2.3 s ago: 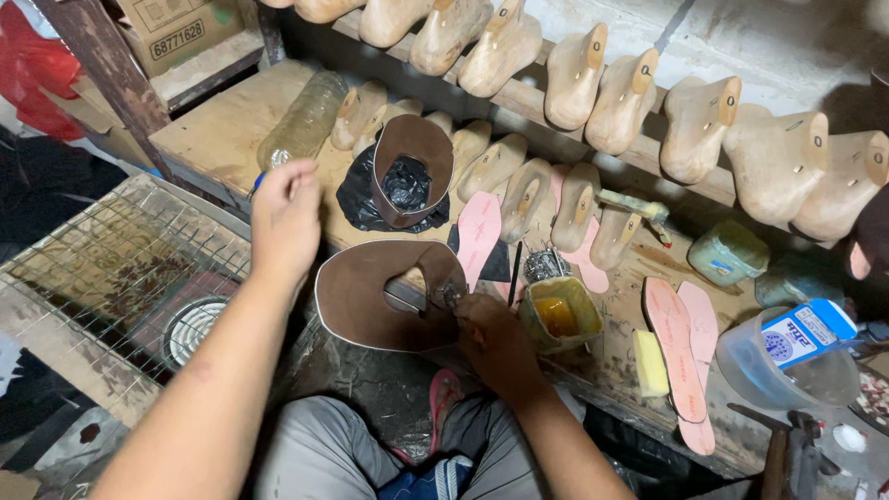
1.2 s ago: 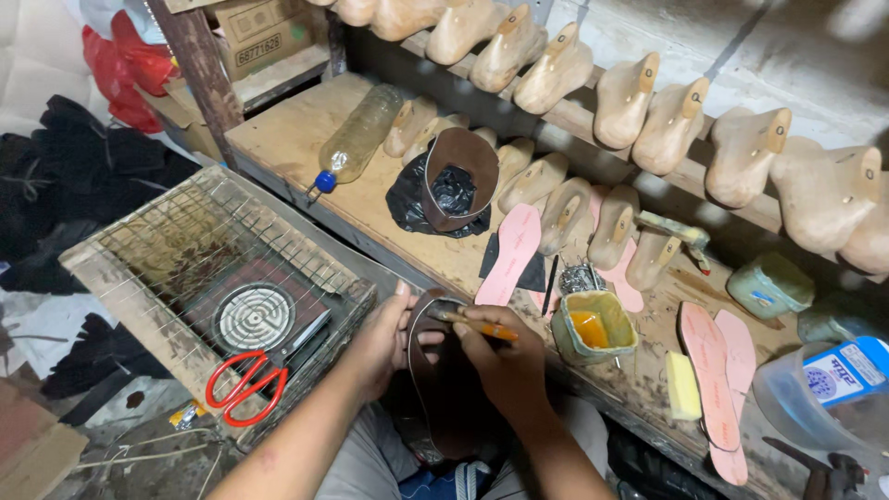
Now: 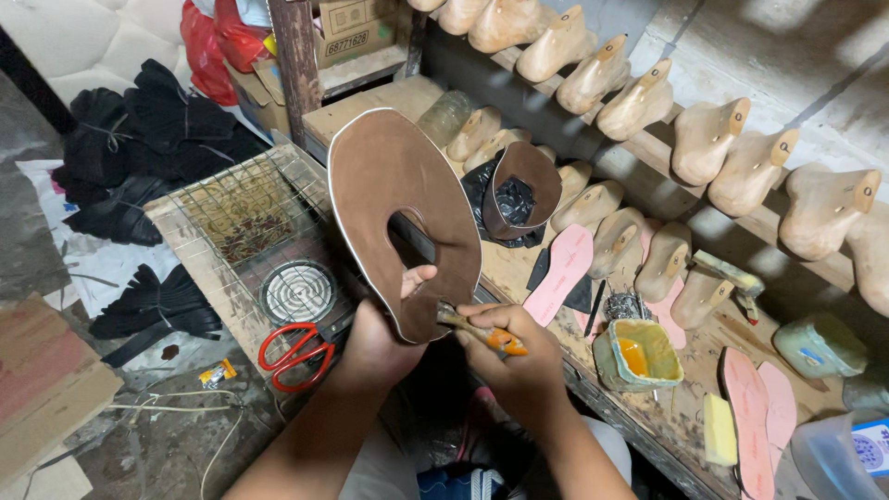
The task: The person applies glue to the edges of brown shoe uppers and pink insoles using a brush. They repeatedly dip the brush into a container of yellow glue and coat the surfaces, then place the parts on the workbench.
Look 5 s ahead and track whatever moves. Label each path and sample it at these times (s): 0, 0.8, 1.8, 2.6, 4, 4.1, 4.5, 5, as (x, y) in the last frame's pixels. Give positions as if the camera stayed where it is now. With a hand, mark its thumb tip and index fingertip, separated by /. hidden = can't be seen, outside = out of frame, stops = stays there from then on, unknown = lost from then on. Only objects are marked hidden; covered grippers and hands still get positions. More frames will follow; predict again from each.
brown leather shoe upper: (406, 222) (456, 275) (442, 333) (439, 287) (489, 276) (492, 273) (499, 269) (502, 263)
orange-handled glue brush: (482, 332) (504, 320) (571, 336) (556, 306) (654, 335) (646, 340) (702, 369) (595, 330)
left hand: (399, 270)/(430, 269) (460, 298)/(473, 271) (467, 331)/(484, 292) (523, 352)/(507, 321) (565, 287)/(564, 289) (567, 291)/(563, 293) (573, 291)/(570, 292) (576, 291)/(571, 293)
right hand: (463, 338)/(478, 321) (491, 328)/(495, 308) (559, 333)/(559, 321) (536, 304)/(543, 301) (646, 333)/(655, 324) (637, 335)/(644, 329) (696, 377)/(702, 363) (593, 363)/(588, 334)

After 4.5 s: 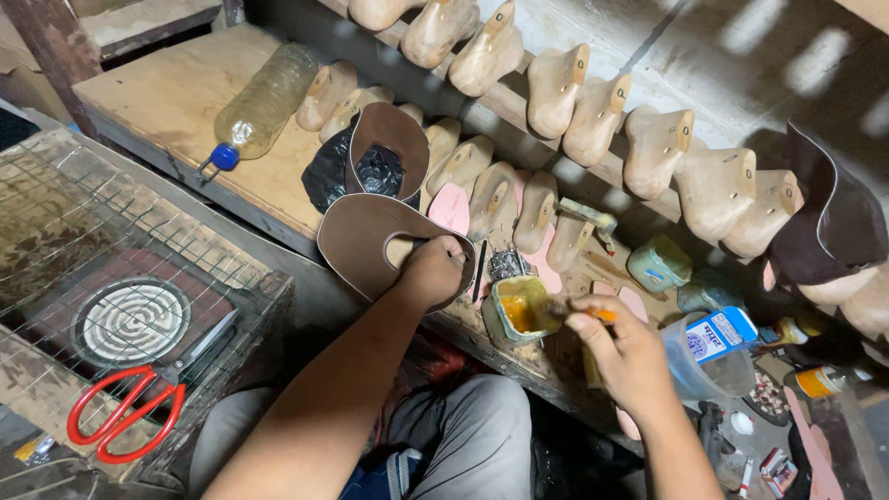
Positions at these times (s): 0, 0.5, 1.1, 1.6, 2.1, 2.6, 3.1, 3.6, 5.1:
brown leather shoe upper: (385, 247) (387, 239) (394, 238) (388, 249) (378, 254) (300, 276) (370, 288) (382, 316) (405, 304)
orange-handled glue brush: (581, 312) (485, 297) (481, 288) (482, 295) (485, 296) (426, 302) (419, 283) (434, 256) (558, 291)
left hand: (461, 256)/(459, 257) (465, 255)/(461, 258) (460, 259)/(462, 261) (462, 262)/(461, 259) (443, 252)/(443, 248) (377, 251)/(372, 247) (379, 328)/(386, 316) (356, 268)/(351, 240) (445, 288)/(460, 282)
right hand: (577, 321)/(581, 307) (488, 329)/(480, 302) (477, 319)/(472, 294) (479, 305)/(479, 286) (477, 306)/(478, 290) (424, 314)/(418, 299) (411, 289)/(412, 277) (419, 264)/(417, 252) (555, 297)/(561, 287)

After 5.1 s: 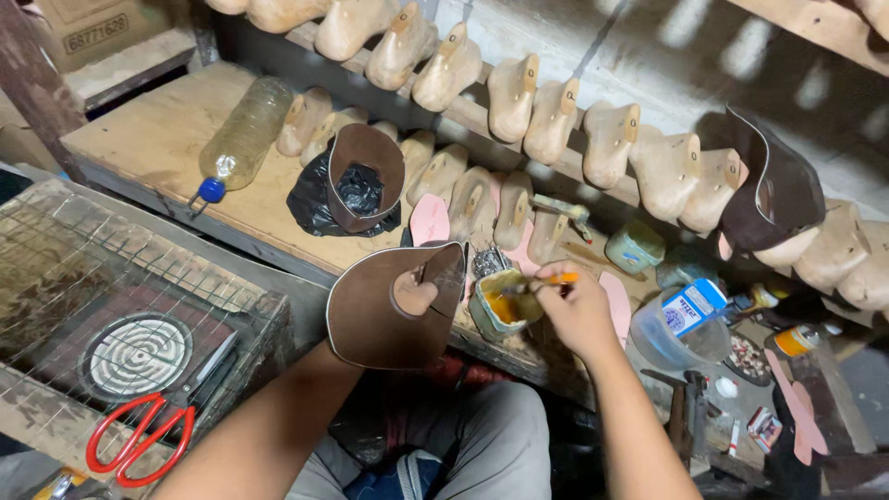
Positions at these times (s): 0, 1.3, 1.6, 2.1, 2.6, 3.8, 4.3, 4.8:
brown leather shoe upper: (396, 308) (417, 317) (401, 312) (395, 278) (392, 295) (367, 276) (433, 295) (394, 293)
orange-handled glue brush: (539, 282) (494, 294) (500, 294) (474, 309) (487, 308) (460, 326) (472, 315) (467, 277)
left hand: (431, 290)/(445, 283) (455, 285)/(472, 247) (443, 298)/(461, 272) (435, 293)/(435, 291) (428, 314)/(446, 284) (406, 302)/(406, 309) (422, 311)/(424, 322) (412, 283)/(421, 300)
right hand: (537, 287)/(542, 278) (493, 306)/(493, 291) (500, 304)/(502, 291) (468, 316)/(464, 300) (479, 315)/(479, 302) (456, 334)/(452, 320) (467, 325)/(464, 317) (454, 286)/(447, 273)

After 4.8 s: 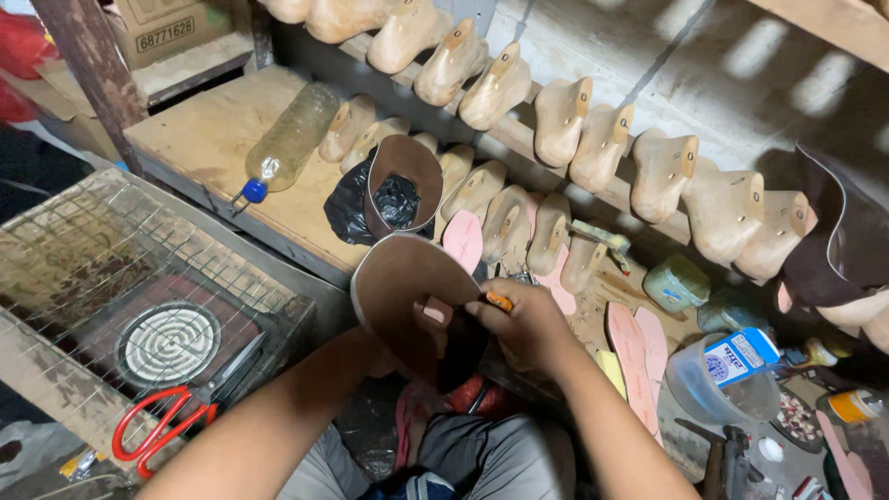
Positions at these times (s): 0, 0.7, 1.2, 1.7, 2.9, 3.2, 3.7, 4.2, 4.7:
brown leather shoe upper: (420, 308) (517, 229) stops
orange-handled glue brush: (496, 300) (604, 254) (498, 336) (471, 348) (544, 313) (582, 322) (614, 364) (579, 339) (575, 349)
pink insole: (461, 243) (461, 243) (461, 243) (461, 243) (458, 254) (457, 280) (446, 381) (490, 384) (483, 376)
left hand: (438, 299)/(445, 318) (394, 210)/(363, 218) (409, 332)/(399, 292) (370, 390)/(392, 338) (452, 303)/(436, 269) (435, 340)/(435, 323) (415, 361)/(451, 371) (457, 372)/(475, 338) (460, 385)/(473, 341)
right hand: (481, 309)/(476, 294) (587, 245)/(591, 246) (515, 319)/(506, 299) (463, 350)/(468, 325) (534, 323)/(541, 322) (562, 326)/(565, 318) (598, 361)/(592, 355) (577, 338)/(573, 327) (560, 341)/(555, 329)

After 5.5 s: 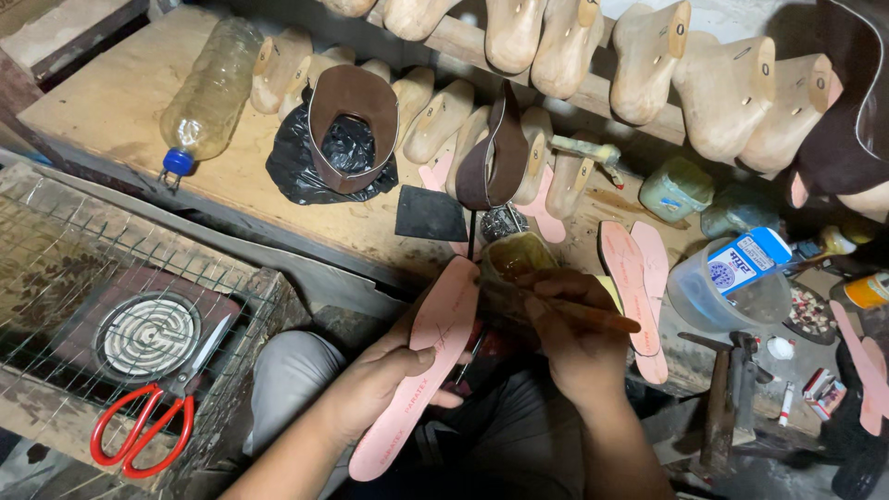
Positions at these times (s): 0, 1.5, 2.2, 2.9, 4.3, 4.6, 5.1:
orange-handled glue brush: (569, 308) (589, 282) (541, 324) (610, 406) (571, 367) (580, 260) (558, 262)
pink insole: (420, 368) (419, 365) (433, 372) (527, 391) (514, 371) (471, 343) (447, 342)
left hand: (425, 355)/(453, 323) (417, 340)/(437, 274) (440, 331)/(459, 285) (520, 327)/(566, 337) (497, 300)/(539, 299) (447, 277)/(490, 267) (432, 291)/(471, 271)
right hand: (535, 308)/(543, 291) (556, 290)/(557, 272) (511, 332)/(516, 312) (584, 401)/(589, 379) (561, 355)/(560, 339) (561, 267)/(569, 257) (547, 268)/(552, 257)

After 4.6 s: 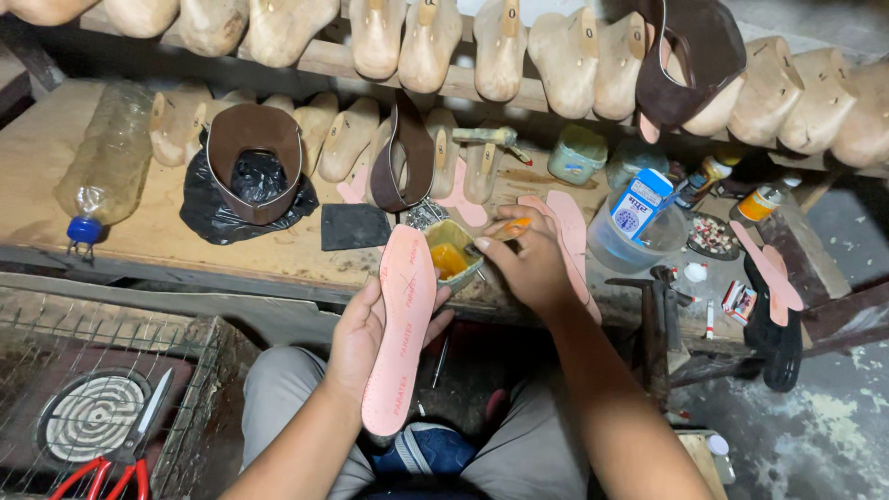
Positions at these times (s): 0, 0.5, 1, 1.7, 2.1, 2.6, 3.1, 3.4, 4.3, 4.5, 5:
orange-handled glue brush: (500, 235) (479, 241) (544, 253) (558, 283) (516, 333) (554, 255) (490, 317) (523, 266) (515, 260) (526, 275) (474, 328)
pink insole: (400, 329) (384, 333) (421, 336) (461, 330) (453, 307) (441, 327) (429, 292) (398, 279) (381, 291) (401, 296) (422, 291)
left hand: (376, 277)/(417, 260) (365, 294)/(402, 268) (412, 305)/(434, 261) (457, 302)/(483, 259) (446, 279)/(469, 238) (438, 301)/(458, 250) (421, 265)/(436, 220) (389, 248)/(389, 205) (364, 260)/(377, 226) (388, 266)/(403, 233) (410, 260)/(423, 227)
right hand: (484, 245)/(490, 235) (471, 248)/(474, 237) (517, 262)/(518, 250) (528, 292)/(525, 288) (495, 345)/(493, 339) (522, 260)/(528, 245) (465, 331)/(461, 330) (498, 274)/(494, 266) (497, 264)/(495, 250) (498, 284)/(494, 271) (445, 338)/(447, 321)

